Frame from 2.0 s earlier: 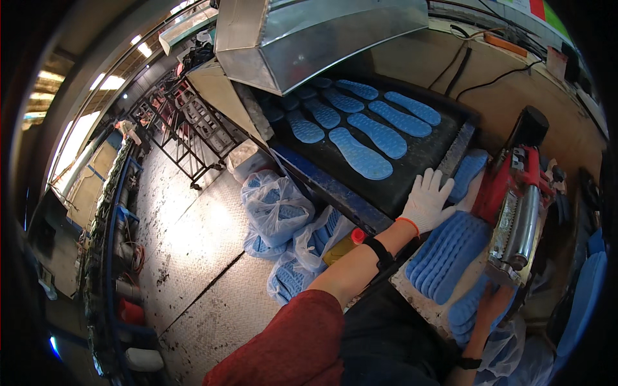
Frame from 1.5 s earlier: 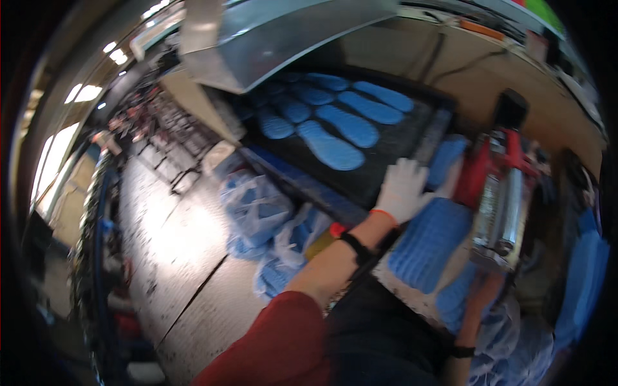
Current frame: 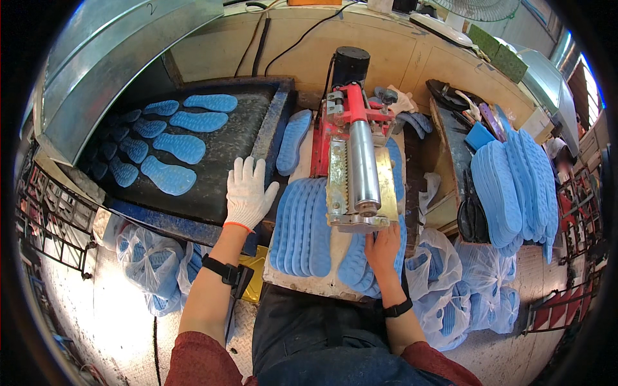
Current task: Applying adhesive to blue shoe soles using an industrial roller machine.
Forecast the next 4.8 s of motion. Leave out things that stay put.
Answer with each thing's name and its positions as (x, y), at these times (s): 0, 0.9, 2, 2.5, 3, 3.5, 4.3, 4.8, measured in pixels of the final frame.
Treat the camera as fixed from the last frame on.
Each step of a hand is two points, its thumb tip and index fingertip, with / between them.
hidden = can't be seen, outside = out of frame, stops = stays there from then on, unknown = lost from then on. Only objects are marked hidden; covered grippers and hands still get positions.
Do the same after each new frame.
blue shoe sole: hidden hidden hidden hidden hidden hidden (402, 165) (380, 172)
left hand: (272, 185)/(260, 160) (273, 186)/(261, 163) (273, 186)/(261, 163) (273, 186)/(261, 163) (274, 186)/(262, 163) (274, 185)/(263, 163) (280, 174)/(265, 147) (325, 156)/(322, 134)
right hand: (372, 231)/(378, 228) (371, 232)/(379, 229) (372, 232)/(379, 228) (372, 231)/(379, 227) (372, 231)/(379, 225) (371, 230)/(378, 225) (415, 199)/(416, 180) (422, 216)/(424, 203)

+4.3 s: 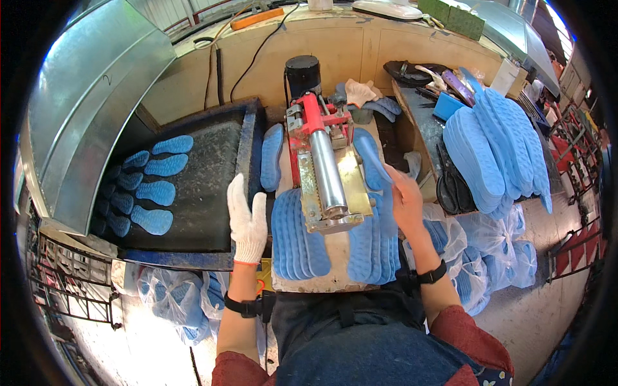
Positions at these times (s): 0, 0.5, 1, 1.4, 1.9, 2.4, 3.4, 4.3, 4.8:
blue shoe sole: (372, 157) (347, 172) (294, 248) (207, 210) (170, 215) stops
blue shoe sole: hidden hidden hidden (353, 236) (341, 165) (304, 189) (201, 184) (188, 187) (188, 187)
blue shoe sole: hidden hidden hidden hidden hidden hidden hidden (332, 176) (305, 255)
left hand: (260, 196)/(242, 176) (292, 172)/(288, 151) (263, 232)/(295, 223) (210, 210)/(188, 205) (257, 174)/(256, 144) (271, 196)/(285, 180) (182, 178)/(179, 178) (281, 176)/(281, 157) (257, 230)/(288, 225)
right hand: (392, 186)/(387, 168) (401, 201)/(401, 187) (322, 226)/(323, 212) (356, 209)/(360, 198) (379, 176)/(362, 160) (366, 227)/(373, 211) (377, 227)/(382, 218) (411, 200)/(405, 194) (320, 234)/(323, 217)

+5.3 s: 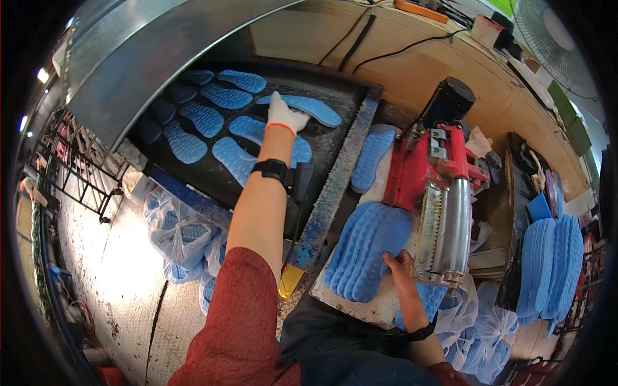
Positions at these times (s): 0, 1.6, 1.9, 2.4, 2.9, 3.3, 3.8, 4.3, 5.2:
blue shoe sole: (301, 107) (286, 110) stops
blue shoe sole: (382, 253) (377, 238) (309, 84) (300, 85) stops
blue shoe sole: hidden hidden hidden hidden (490, 240) (450, 226) (378, 281) (319, 203) (329, 217)
blue shoe sole: hidden hidden hidden hidden hidden hidden hidden (373, 247) (450, 232)
left hand: (283, 87)/(294, 92) (352, 189)/(382, 198) (293, 75)/(306, 79) (301, 140)/(322, 139) (392, 212)/(390, 174) (408, 197)/(402, 167) (359, 240)/(384, 247) (286, 185)/(300, 180) (426, 198)/(423, 163)
right hand: (380, 256)/(396, 245) (417, 280)/(427, 266) (414, 287)/(425, 271) (424, 277)/(437, 265) (479, 247)/(480, 231) (465, 274)/(469, 265) (414, 270)/(415, 265) (375, 253)/(389, 241) (476, 269)/(487, 260)

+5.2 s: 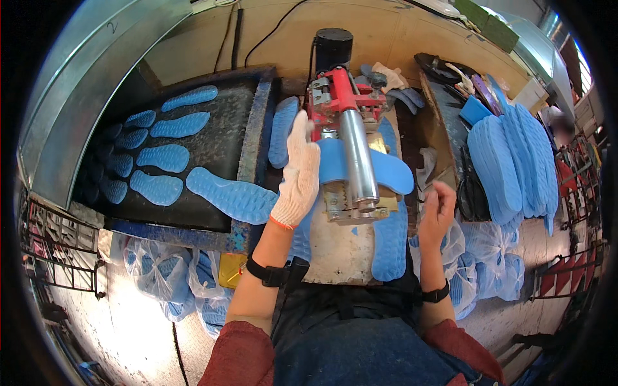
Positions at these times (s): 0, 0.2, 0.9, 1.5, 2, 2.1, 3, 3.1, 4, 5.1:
blue shoe sole: (359, 166) (317, 187) (231, 150) (195, 150) stops
blue shoe sole: (390, 241) (390, 241) (390, 241) (386, 244) (398, 152) (392, 148) (268, 215) (252, 180) (228, 112) (211, 116)
blue shoe sole: hidden hidden hidden hidden hidden hidden hidden hidden (409, 164) (270, 185)
left hand: (308, 143)/(303, 115) (291, 178)/(304, 160) (206, 142)/(224, 134) (283, 207)/(285, 163) (314, 186)/(295, 136) (320, 176)/(310, 124) (261, 191)/(274, 181) (260, 173)/(261, 160) (259, 156)/(255, 110) (244, 150)/(268, 143)
right hand: (420, 194)/(429, 181) (383, 221)/(390, 205) (378, 225)/(388, 209) (387, 223)/(403, 202) (419, 162)/(412, 143) (408, 161)/(396, 142) (314, 212)/(319, 201) (315, 212)/(324, 198) (423, 187)/(420, 167) (380, 228)/(387, 212)

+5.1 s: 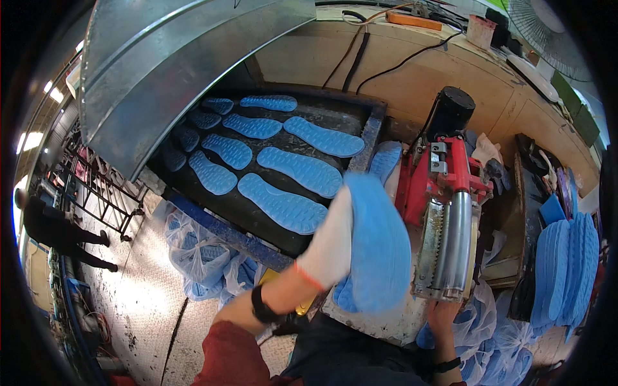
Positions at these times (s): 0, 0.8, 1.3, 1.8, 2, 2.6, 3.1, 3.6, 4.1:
blue shoe sole: (377, 243) (375, 132) stops
blue shoe sole: (370, 265) (370, 265) (386, 266) (422, 209) (424, 227) (433, 220) (431, 236) (392, 234) (418, 223)
left hand: (357, 195)/(379, 194) (351, 169)/(358, 157) (387, 253)/(390, 239) (417, 228)/(417, 209) (416, 240)/(420, 215) (416, 225)/(424, 215) (413, 239)/(418, 234) (391, 230)/(400, 209) (415, 228)/(414, 213)
right hand: (433, 296)/(445, 283) (444, 296)/(464, 280) (432, 288)/(435, 280) (440, 291)/(441, 286) stops

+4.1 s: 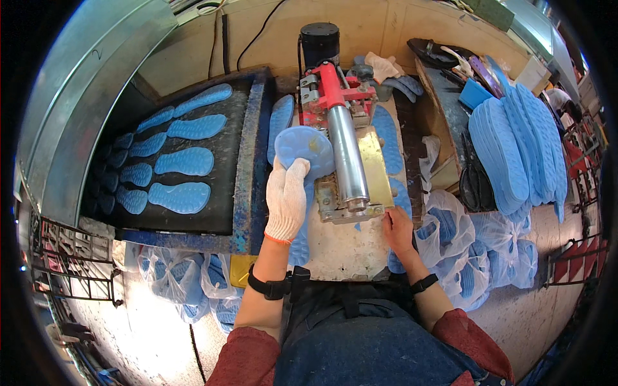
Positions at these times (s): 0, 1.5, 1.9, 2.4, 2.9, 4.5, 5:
blue shoe sole: (305, 156) (313, 250) (345, 245) (397, 157) (355, 170) (227, 190) (227, 190)
blue shoe sole: hidden hidden hidden hidden hidden (353, 152) (312, 180)
blue shoe sole: (400, 214) (400, 214) (400, 214) (400, 214) (400, 214) (400, 214) (401, 241)
left hand: (300, 161)/(301, 149) (296, 241)/(298, 223) (312, 260)/(325, 231) (255, 237)/(256, 209) (296, 163)/(298, 136) (283, 144)/(270, 104) (284, 195)/(299, 180)
right hand: (387, 214)/(386, 210) (328, 283)/(299, 259) (365, 275)/(352, 251) (420, 178)/(413, 145) (446, 193)/(440, 182) (391, 171)/(381, 147) (399, 223)/(416, 198)

